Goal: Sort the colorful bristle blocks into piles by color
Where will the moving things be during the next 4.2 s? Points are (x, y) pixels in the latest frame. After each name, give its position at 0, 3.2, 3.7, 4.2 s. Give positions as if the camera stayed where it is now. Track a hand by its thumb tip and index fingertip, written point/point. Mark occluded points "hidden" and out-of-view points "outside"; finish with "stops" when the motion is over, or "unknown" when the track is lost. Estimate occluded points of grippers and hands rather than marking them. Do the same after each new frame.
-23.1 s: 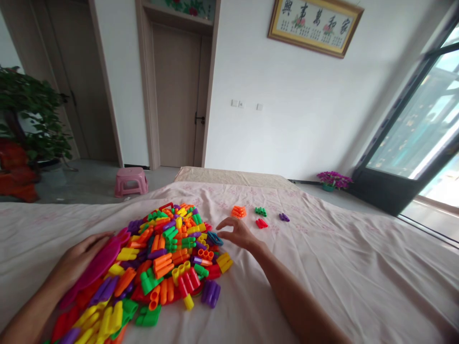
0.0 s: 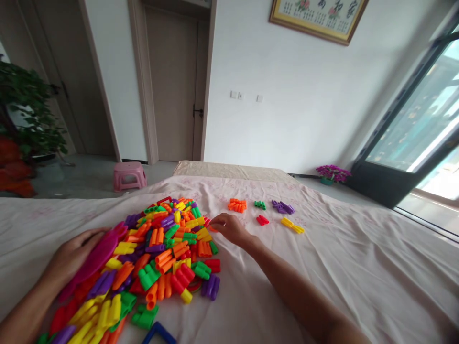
purple bristle block: (210, 287) (279, 206) (284, 209) (284, 209)
right hand: (213, 225)/(210, 226) (272, 207)/(275, 204) (292, 213)/(291, 211) (289, 227)/(288, 220)

